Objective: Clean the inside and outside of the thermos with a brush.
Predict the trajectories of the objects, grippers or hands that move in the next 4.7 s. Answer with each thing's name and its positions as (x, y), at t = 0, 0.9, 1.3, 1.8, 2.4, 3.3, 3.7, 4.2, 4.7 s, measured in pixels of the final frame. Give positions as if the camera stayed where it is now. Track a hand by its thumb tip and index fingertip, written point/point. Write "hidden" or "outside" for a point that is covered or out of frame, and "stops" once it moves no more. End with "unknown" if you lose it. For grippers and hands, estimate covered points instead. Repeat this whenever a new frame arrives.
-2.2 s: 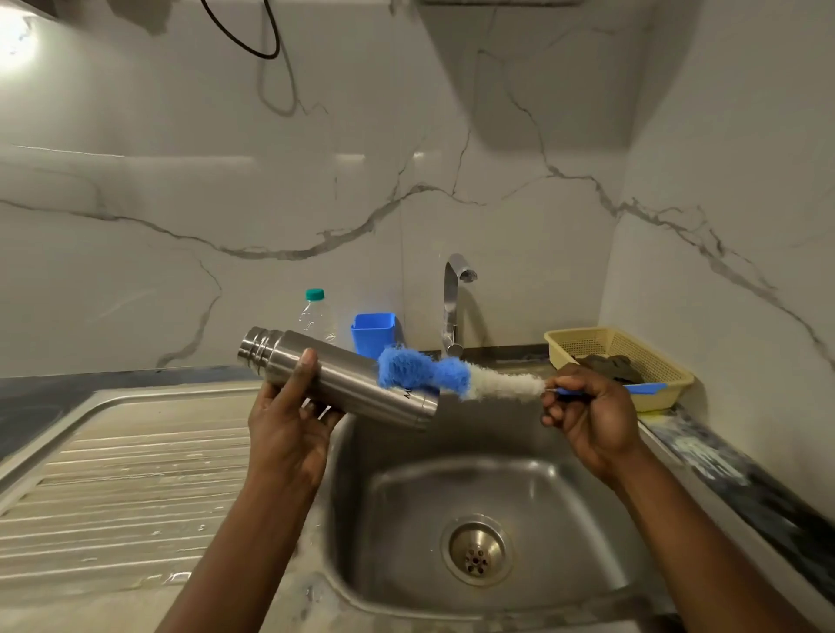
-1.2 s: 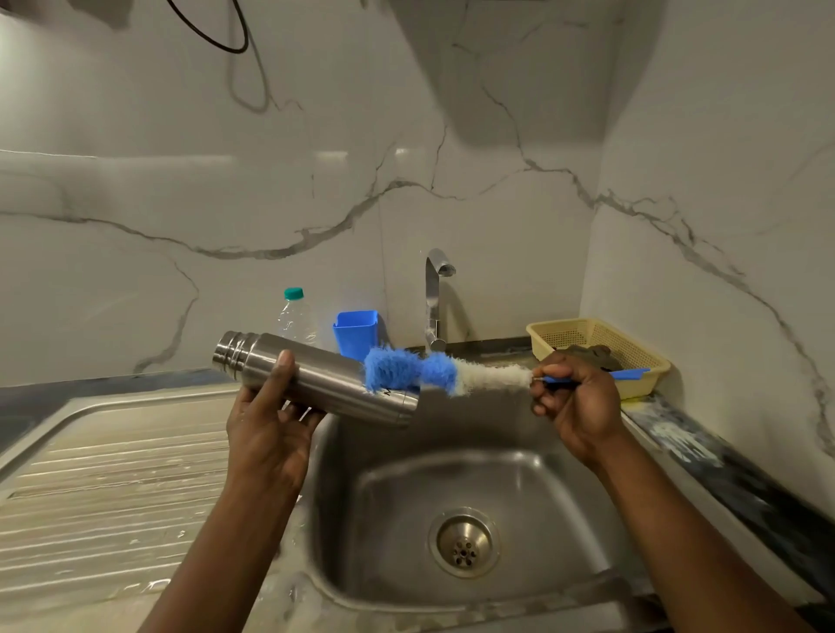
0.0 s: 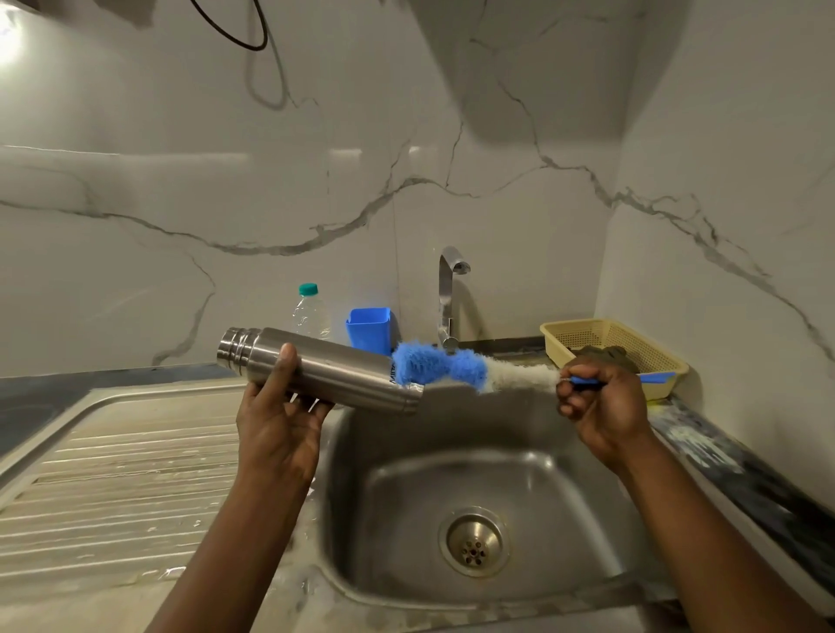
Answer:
stainless steel thermos: (321, 371) (382, 400) (417, 392) (428, 414) (434, 428) (437, 434) (436, 430) (419, 408) (386, 385)
blue and white bottle brush: (527, 377) (507, 379) (512, 368) (517, 364) (506, 364) (499, 366) (500, 368) (502, 371) (513, 380)
left hand: (296, 353)/(291, 346) (348, 366)/(348, 362) (380, 354)/(386, 349) (399, 376)/(387, 358) (404, 380)/(396, 369) (412, 390)/(405, 370) (406, 386)/(402, 374) (389, 375)/(382, 360) (352, 361)/(344, 350)
right hand: (572, 372)/(571, 377) (557, 376)/(557, 380) (558, 369)/(551, 372) (559, 366)/(557, 368) (543, 370)/(541, 373) (539, 373)/(534, 374) (538, 375)/(532, 377) (544, 376)/(538, 377) (559, 380)/(554, 381)

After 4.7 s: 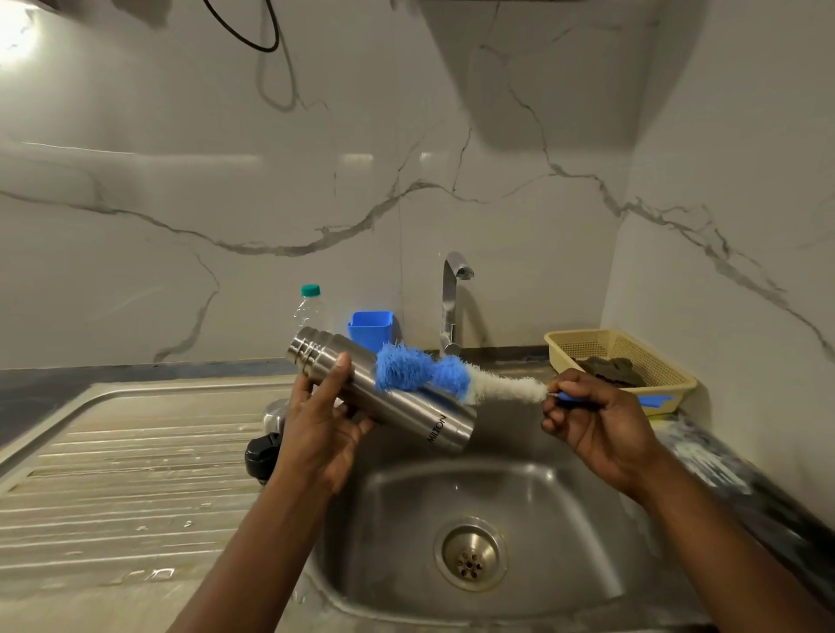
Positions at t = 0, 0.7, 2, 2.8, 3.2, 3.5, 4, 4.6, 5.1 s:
stainless steel thermos: (384, 389) (347, 375) (363, 378) (379, 402) (404, 411) (421, 430) (420, 440) stops
blue and white bottle brush: (514, 389) (539, 388) (531, 384) (508, 386) (507, 379) (510, 371) (509, 369) (498, 377) (501, 374)
left hand: (349, 364)/(343, 352) (314, 355)/(308, 344) (322, 356)/(321, 348) (338, 360)/(339, 352) (366, 366)/(368, 358) (390, 379)/(391, 364) (392, 381)/(394, 371) (392, 383)/(389, 372) (389, 386)/(386, 374)
right hand: (561, 391)/(556, 391) (585, 387)/(578, 389) (579, 383)/(576, 386) (557, 387)/(550, 389) (552, 383)/(546, 384) (554, 378)/(547, 380) (549, 374)/(540, 377) (541, 382)/(528, 382) (542, 379)/(528, 379)

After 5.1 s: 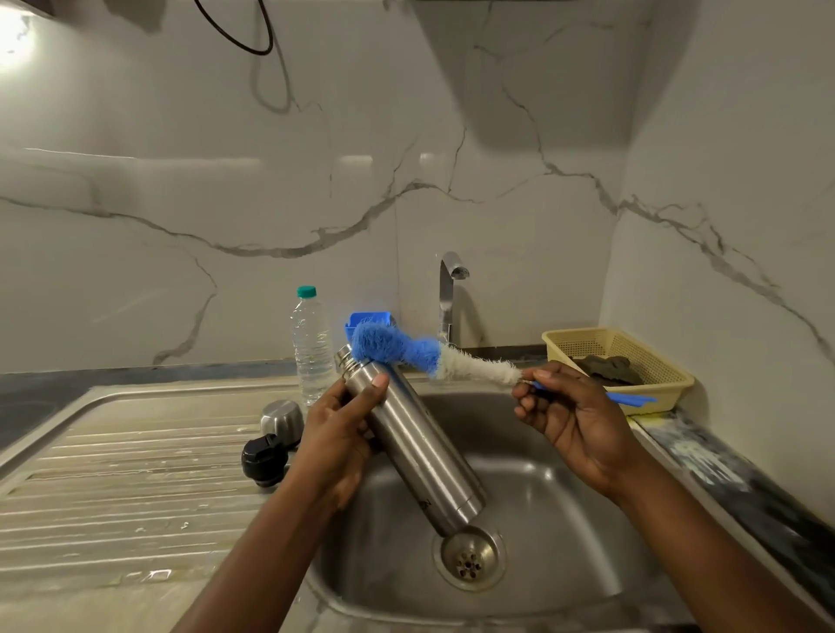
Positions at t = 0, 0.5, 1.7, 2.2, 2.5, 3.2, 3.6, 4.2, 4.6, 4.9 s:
stainless steel thermos: (414, 439) (420, 445) (359, 387) (345, 380) (327, 374) (327, 380) (339, 380) (341, 379) (364, 400) (372, 406)
blue and white bottle brush: (496, 373) (495, 372) (514, 386) (516, 389) (535, 390) (523, 389) (518, 390) (542, 385) (511, 394) (502, 389)
left hand: (384, 386)/(382, 375) (390, 393)/(385, 375) (320, 359)/(319, 350) (306, 355)/(304, 346) (289, 352)/(289, 342) (290, 356)/(286, 346) (297, 356)/(297, 346) (294, 355)/(297, 347) (310, 357)/(317, 355) (320, 357)/(323, 356)
right hand: (537, 378)/(523, 378) (535, 379)/(523, 380) (559, 387)/(551, 388) (561, 389)/(555, 391) (580, 387)/(578, 389) (567, 389)/(559, 390) (563, 390)/(556, 392) (585, 382)/(583, 386) (559, 391)/(554, 394) (547, 390)/(539, 392)

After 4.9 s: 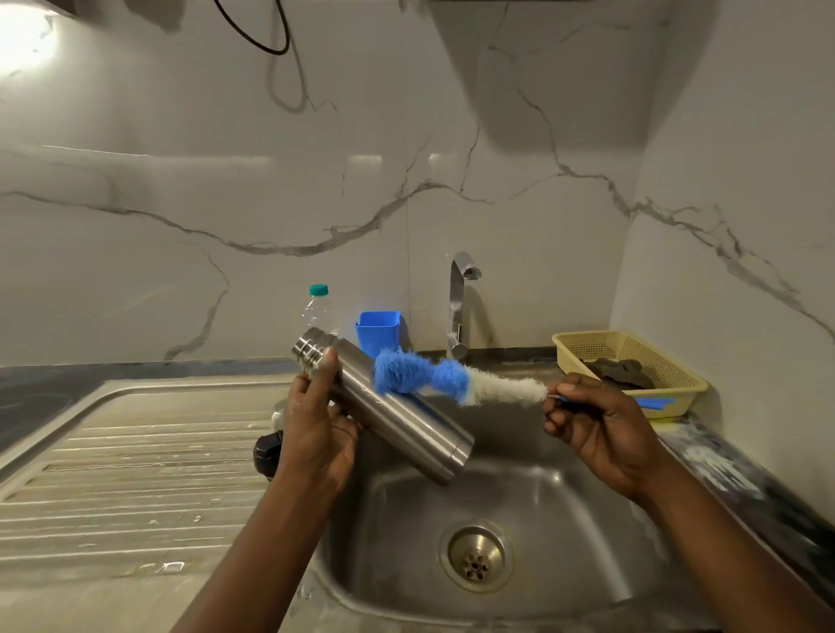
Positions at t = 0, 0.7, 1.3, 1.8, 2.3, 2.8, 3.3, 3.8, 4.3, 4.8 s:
stainless steel thermos: (384, 405) (410, 437) (419, 447) (423, 445) (427, 445) (416, 431) (396, 404) (355, 382) (340, 378) (335, 379)
blue and white bottle brush: (514, 390) (526, 373) (505, 377) (506, 375) (523, 368) (516, 372) (515, 383) (527, 389) (545, 392) (555, 391)
left hand: (333, 355)/(335, 354) (378, 367)/(390, 368) (385, 372)/(394, 377) (401, 387)/(396, 379) (401, 388)/(396, 376) (384, 380)/(384, 374) (357, 364)/(355, 359) (314, 354)/(316, 351) (302, 351)/(304, 346) (288, 350)/(291, 350)
right hand: (559, 393)/(551, 394) (567, 377)/(559, 380) (545, 384)/(531, 384) (548, 382)/(531, 384) (563, 374)/(551, 377) (558, 380)/(546, 382) (558, 388)/(547, 388) (571, 392)/(562, 394) (590, 390)/(582, 391) (599, 388)/(594, 390)

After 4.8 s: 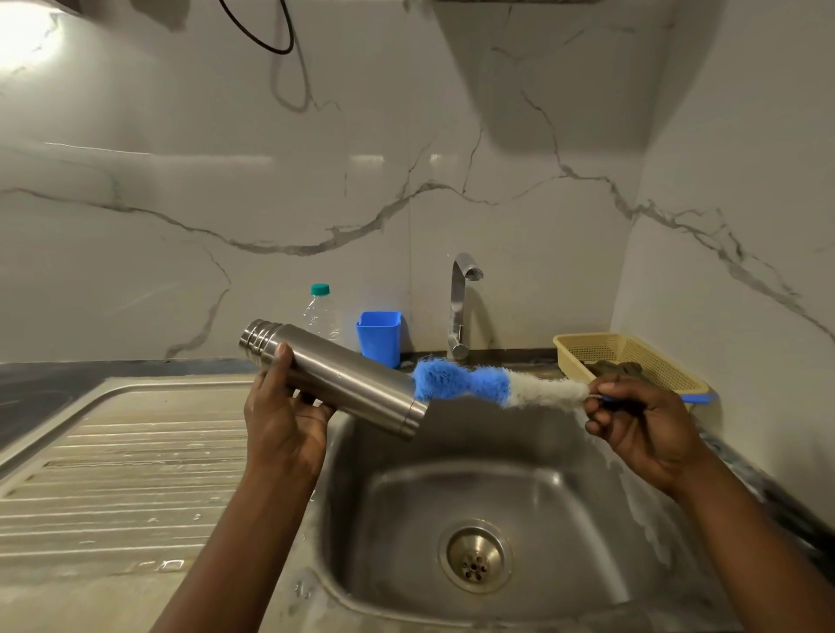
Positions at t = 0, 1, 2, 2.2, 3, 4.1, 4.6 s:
stainless steel thermos: (335, 378) (383, 405) (411, 431) (418, 433) (345, 378) (333, 366) (330, 364)
blue and white bottle brush: (556, 393) (517, 391) (524, 370) (513, 369) (539, 394) (545, 377) (545, 376)
left hand: (289, 349)/(293, 350) (350, 361)/(340, 361) (386, 374)/(387, 364) (388, 376)/(388, 365) (297, 347)/(304, 347) (293, 352)/(290, 355) (296, 354)/(294, 350)
right hand: (599, 390)/(595, 392) (562, 391)/(554, 394) (565, 375)/(552, 376) (553, 377)/(540, 378) (582, 392)/(579, 395) (583, 378)/(572, 380) (571, 378)/(567, 380)

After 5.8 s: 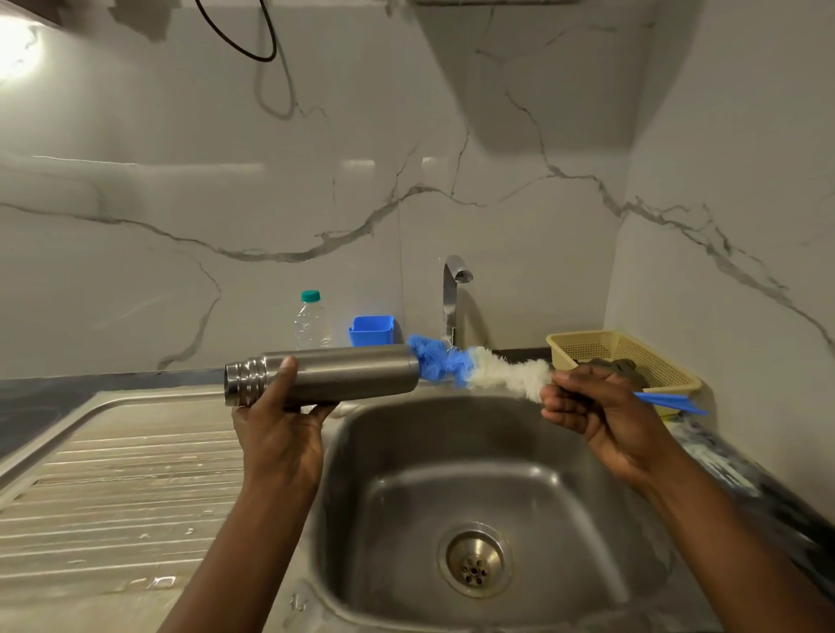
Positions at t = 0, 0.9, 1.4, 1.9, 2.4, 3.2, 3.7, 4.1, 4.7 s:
stainless steel thermos: (324, 375) (322, 380) (328, 380) (330, 383) (337, 388) (332, 385) (349, 391) (350, 392) (338, 380)
blue and white bottle brush: (531, 380) (528, 384) (531, 390) (533, 384) (518, 391) (522, 391) (517, 403) (515, 404) (545, 353)
left hand: (296, 359)/(290, 362) (296, 365)/(291, 364) (301, 364)/(294, 362) (307, 367)/(295, 364) (314, 372)/(302, 370) (308, 367)/(295, 366) (324, 373)/(307, 367) (323, 373)/(309, 368) (325, 363)/(286, 355)
right hand: (560, 379)/(555, 384) (553, 385)/(553, 392) (552, 386)/(554, 395) (555, 382)/(555, 390) (540, 393)/(540, 398) (542, 391)/(547, 398) (532, 400)/(539, 408) (530, 403)/(536, 410) (563, 342)/(563, 358)

